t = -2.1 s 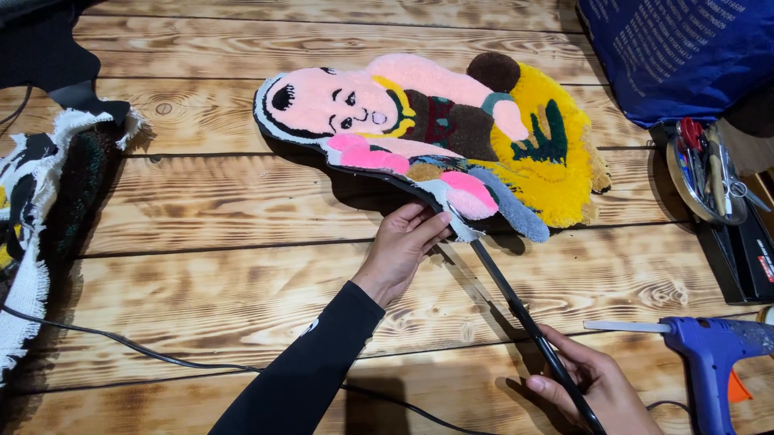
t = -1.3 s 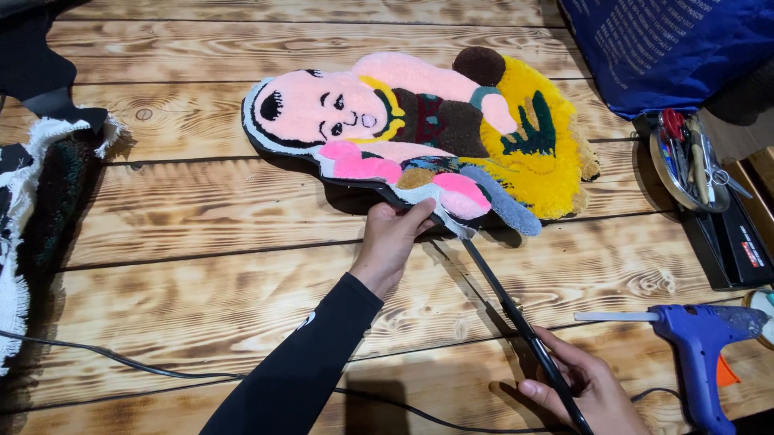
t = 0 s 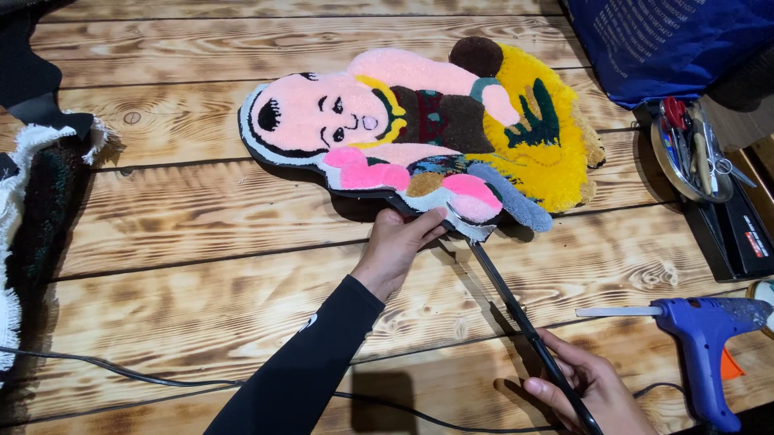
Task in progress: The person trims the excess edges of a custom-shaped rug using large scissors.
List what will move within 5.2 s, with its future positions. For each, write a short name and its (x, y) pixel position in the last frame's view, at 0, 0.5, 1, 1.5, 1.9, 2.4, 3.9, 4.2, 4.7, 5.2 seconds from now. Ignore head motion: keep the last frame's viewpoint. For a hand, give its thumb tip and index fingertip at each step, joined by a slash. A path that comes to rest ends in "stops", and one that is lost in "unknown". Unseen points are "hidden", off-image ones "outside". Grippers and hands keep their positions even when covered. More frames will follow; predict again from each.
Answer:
colorful tufted child-shaped rug: (429, 139) (425, 137) (421, 134) (379, 136) (378, 138) (383, 133) (415, 132) stops
large black-handled scissors: (524, 320) (522, 320) (559, 230) (509, 184) (527, 203) (551, 292) (525, 327) (511, 324) (512, 322) (522, 323)
left hand: (441, 210)/(445, 202) (432, 206)/(439, 202) (391, 184)/(403, 187) (358, 196)/(375, 197) (388, 210)/(400, 211) (405, 203)/(420, 207) (479, 217)/(476, 221) (484, 214)/(479, 211) (486, 213)/(484, 216) (488, 212)/(490, 216)
right hand: (526, 381)/(532, 334) (550, 396)/(542, 344) (549, 281)/(555, 258) (495, 219)/(496, 202) (525, 252)/(529, 226) (579, 357)/(564, 302) (536, 392)/(516, 356) (514, 382)/(498, 354) (502, 378)/(504, 347) (503, 378)/(522, 345)

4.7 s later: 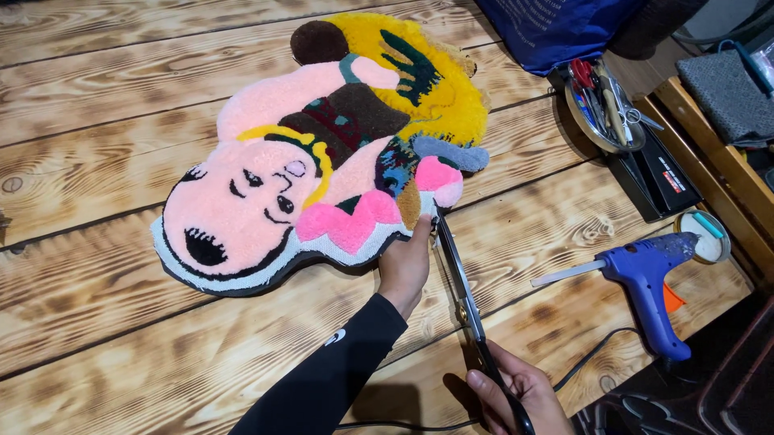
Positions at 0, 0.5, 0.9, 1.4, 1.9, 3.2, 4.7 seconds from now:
left hand: (425, 216)/(425, 218) (427, 215)/(431, 218) (426, 215)/(433, 221) (427, 214)/(434, 216) (430, 215)/(442, 230) (434, 214)/(442, 220) (435, 220)/(435, 231)
right hand: (470, 376)/(468, 342) (471, 375)/(484, 336) (461, 372)/(479, 338) (461, 366)/(463, 342) (458, 360)/(461, 341) (464, 353)/(457, 334) (482, 340)/(459, 339)

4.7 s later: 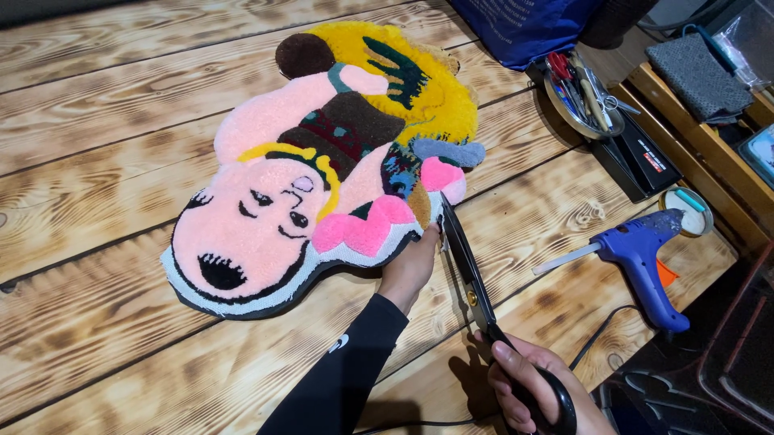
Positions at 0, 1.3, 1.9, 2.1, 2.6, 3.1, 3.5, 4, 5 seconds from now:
colorful tufted child-shaped rug: (331, 157) (330, 160) (334, 165) (333, 173) (339, 171) (340, 167) stops
large black-handled scissors: (481, 306) (486, 315) (559, 242) (560, 223) (545, 204) (536, 195) (534, 201) (528, 223) (528, 243)
left hand: (435, 225)/(435, 235) (431, 228)/(435, 240) (395, 235)/(401, 239) (402, 234)/(396, 232) (403, 233)/(400, 232) (404, 232)/(404, 237) (399, 231)/(398, 232) (396, 229)/(397, 233) (397, 228)/(395, 223)
right hand: (496, 343)/(471, 343) (512, 365)/(482, 351) (610, 293)/(581, 248) (616, 262)/(561, 219) (607, 228)/(546, 202) (597, 205)/(544, 190) (579, 202)/(543, 201) (578, 228)/(548, 223) (572, 279)/(531, 246)

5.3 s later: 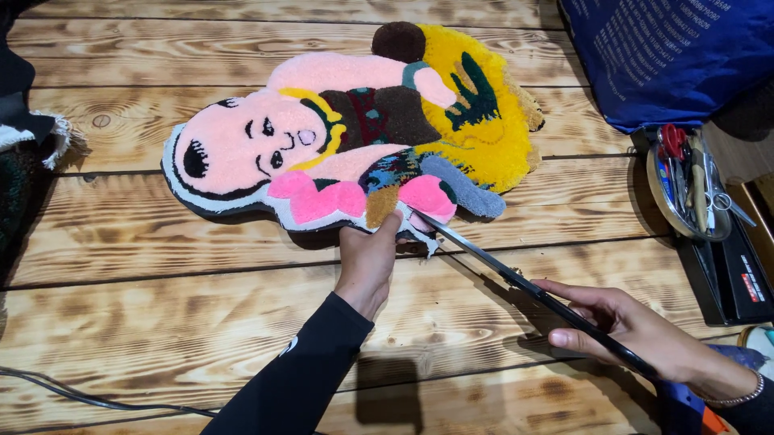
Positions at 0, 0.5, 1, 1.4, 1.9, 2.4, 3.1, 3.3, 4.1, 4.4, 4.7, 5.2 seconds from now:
colorful tufted child-shaped rug: (365, 134) (365, 135) (365, 137) (365, 137) (366, 139) (367, 138) (367, 141) (367, 142) (366, 142) (363, 140) (357, 135) (341, 145)
large black-handled scissors: (522, 283) (520, 283) (520, 282) (525, 280) (521, 272) (518, 273) (516, 269) (516, 268) (514, 267) (530, 269) (552, 243) (503, 178)
left hand: (399, 211)/(400, 208) (402, 211)/(406, 212) (402, 211)/(405, 210) (400, 215)/(401, 212) (401, 217)/(404, 218) (400, 218)/(403, 217) (398, 220)/(400, 225) (397, 221)/(400, 223) (396, 223)/(396, 235) (346, 193)/(368, 195) (331, 185)/(352, 185) (306, 197)/(322, 188)
right hand: (544, 336)/(526, 285) (545, 339)/(529, 286) (545, 342)/(527, 282) (558, 334)/(535, 286) (554, 323)/(526, 279) (546, 326)/(521, 277) (546, 321)/(524, 270) (546, 317)/(521, 269) (543, 316)/(519, 262) (570, 323)/(538, 268) (577, 290)/(560, 258) (495, 201)/(489, 198)

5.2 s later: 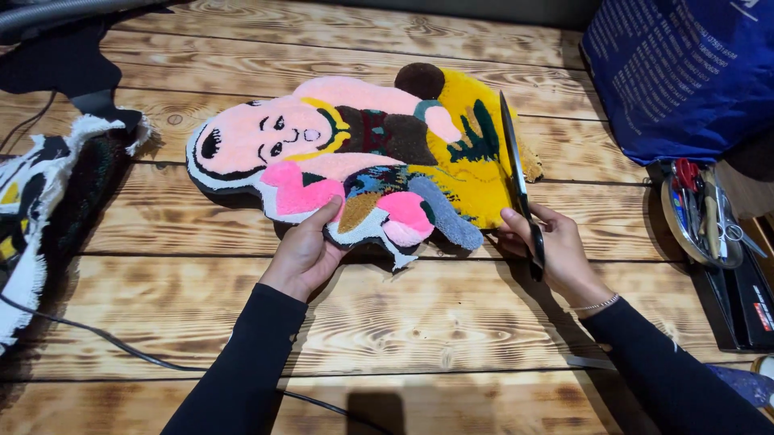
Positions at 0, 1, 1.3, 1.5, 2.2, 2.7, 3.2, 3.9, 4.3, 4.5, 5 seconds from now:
colorful tufted child-shaped rug: (369, 152) (379, 140) (384, 129) (389, 126) (393, 122) (393, 121) (386, 122) stops
large black-handled scissors: (520, 191) (527, 281) (508, 306) (492, 286) (480, 277) (479, 275) (464, 277) (456, 284) (454, 280) stops
left hand: (335, 197)/(349, 190) (421, 178)/(432, 177) (429, 165)/(437, 157) (437, 167)/(446, 157) (438, 166)/(449, 158) (434, 168)/(444, 160) (416, 173)/(425, 165) (408, 176)/(421, 170) stops
right hand: (511, 212)/(506, 210) (537, 327)/(516, 318) (513, 365)/(494, 339) (487, 338)/(479, 316) (469, 321)/(465, 294) (476, 311)/(458, 308) (460, 319)/(442, 302) (459, 324)/(438, 309) (461, 320)/(436, 306) (460, 316)/(436, 303) (450, 313)/(438, 327)

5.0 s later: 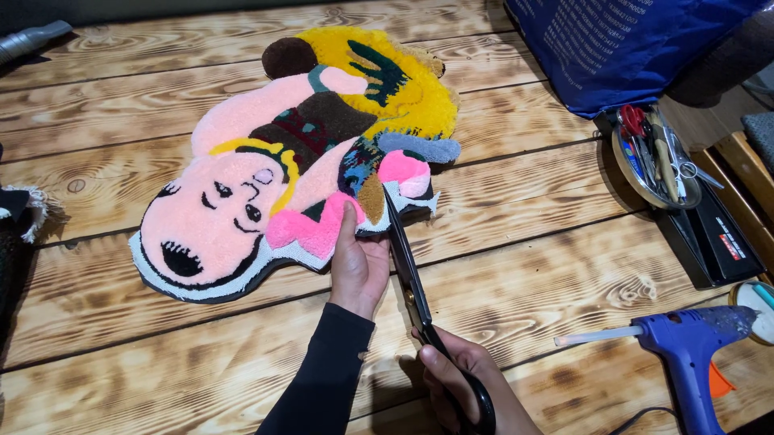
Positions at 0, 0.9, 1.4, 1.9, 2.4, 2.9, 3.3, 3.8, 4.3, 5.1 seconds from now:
colorful tufted child-shaped rug: (306, 157) (299, 167) (290, 201) (290, 201) (298, 188) (295, 180) (318, 213) (354, 231) (350, 228) (343, 220)
large black-handled scissors: (418, 303) (474, 292) (458, 273) (377, 261) (397, 175) (377, 166) (382, 216) (394, 269) (428, 259) (434, 262)
small white backing fabric scrap: hidden (402, 239) (296, 253) outside hidden hidden hidden hidden hidden hidden
left hand: (347, 206)/(361, 193) (399, 238)/(376, 218) (293, 255)/(284, 230) outside (190, 282)/(165, 270) (244, 260)/(202, 237) (225, 279)/(192, 279) (256, 273)/(235, 263) (258, 297)/(249, 306) (296, 305)/(286, 276)
right hand: (420, 348)/(411, 363) (478, 344)/(459, 320) (462, 323)/(453, 295) (386, 305)/(381, 281) (416, 224)/(423, 176) (390, 211)/(404, 166) (389, 268)/(407, 226) (399, 317)/(407, 270) (476, 313)/(441, 248) (491, 290)/(437, 258)

